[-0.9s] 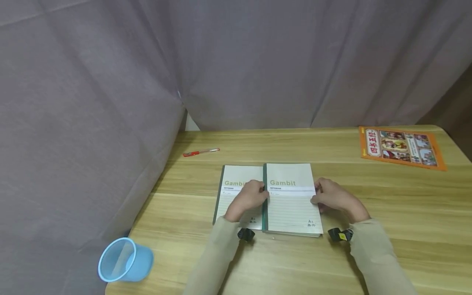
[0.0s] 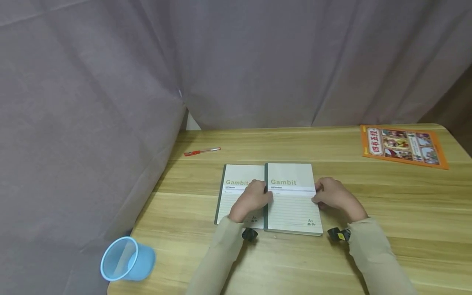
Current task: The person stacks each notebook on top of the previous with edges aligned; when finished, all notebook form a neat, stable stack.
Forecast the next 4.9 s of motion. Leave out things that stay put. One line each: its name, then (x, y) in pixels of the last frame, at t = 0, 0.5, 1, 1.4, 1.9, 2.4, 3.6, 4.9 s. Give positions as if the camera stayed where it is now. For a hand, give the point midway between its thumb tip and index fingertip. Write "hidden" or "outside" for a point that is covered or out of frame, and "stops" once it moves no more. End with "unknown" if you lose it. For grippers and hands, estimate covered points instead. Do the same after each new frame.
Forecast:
left hand: (276, 195) (273, 180) (261, 167) (251, 163) (239, 165) (227, 172) (229, 183) (228, 182)
right hand: (320, 196) (320, 180) (316, 160) (305, 158) (287, 164) (271, 176) (261, 185) (268, 182)

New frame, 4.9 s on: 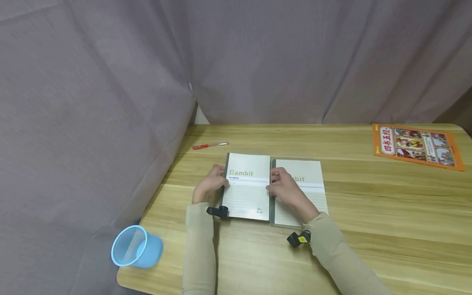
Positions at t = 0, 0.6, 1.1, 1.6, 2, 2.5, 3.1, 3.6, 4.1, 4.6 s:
white Gambit notebook with dark spine: (247, 186) (249, 183) (255, 179) (262, 177) (270, 176) (276, 177) (281, 177) (287, 180) (297, 183) (300, 190)
left hand: (235, 177) (235, 174) (240, 171) (246, 168) (253, 166) (258, 166) (263, 167) (269, 169) (277, 173) (282, 177)
right hand: (276, 179) (280, 178) (288, 174) (295, 172) (303, 171) (308, 170) (313, 171) (318, 174) (327, 178) (330, 183)

